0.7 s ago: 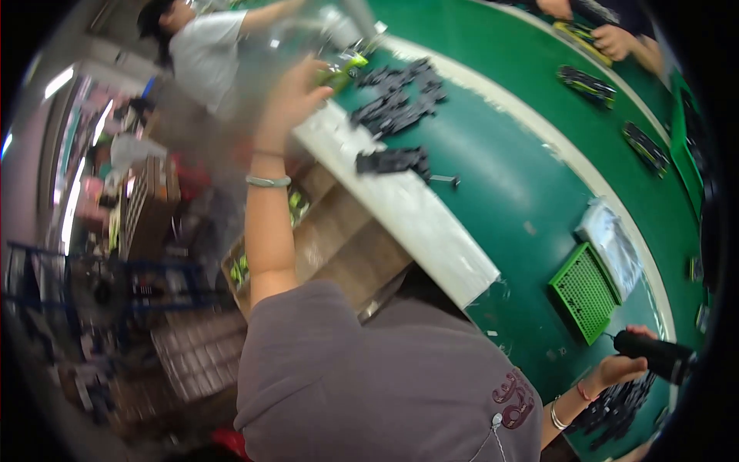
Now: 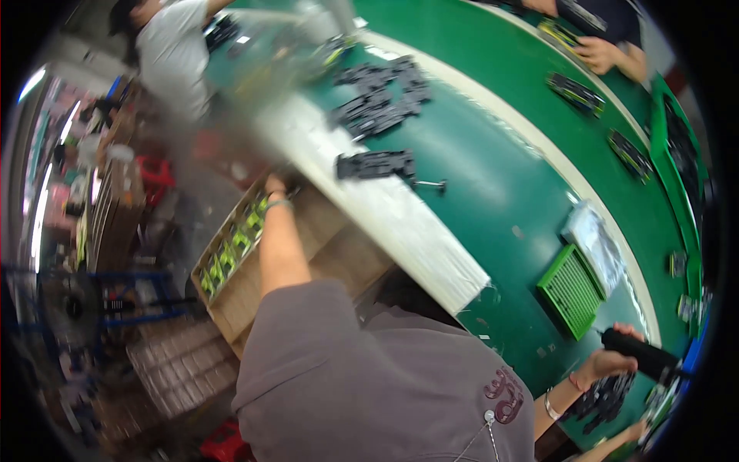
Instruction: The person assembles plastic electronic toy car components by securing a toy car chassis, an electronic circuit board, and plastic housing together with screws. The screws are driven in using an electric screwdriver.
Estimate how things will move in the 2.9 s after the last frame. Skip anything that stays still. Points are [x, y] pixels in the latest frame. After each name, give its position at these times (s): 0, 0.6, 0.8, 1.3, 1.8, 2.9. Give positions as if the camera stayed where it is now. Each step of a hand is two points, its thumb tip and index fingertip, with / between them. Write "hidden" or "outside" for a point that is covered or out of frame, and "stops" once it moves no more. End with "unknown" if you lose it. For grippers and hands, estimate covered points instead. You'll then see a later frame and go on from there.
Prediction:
black electric screwdriver: [641, 355] [637, 331] [636, 331] [632, 329] [644, 340] [643, 313]
green and black toy car: [575, 94] [575, 94] [575, 94] [569, 94] [601, 241] [598, 241]
left hand: [273, 182]/[264, 181] [363, 19]/[354, 8] [541, 78]/[544, 59] [555, 97]/[560, 82] [583, 241]/[599, 228] [580, 245]/[597, 233]
right hand: [635, 363]/[637, 318] [622, 349]/[620, 313] [621, 344]/[621, 309] [618, 341]/[608, 312] [627, 352]/[621, 312] [624, 354]/[609, 279]

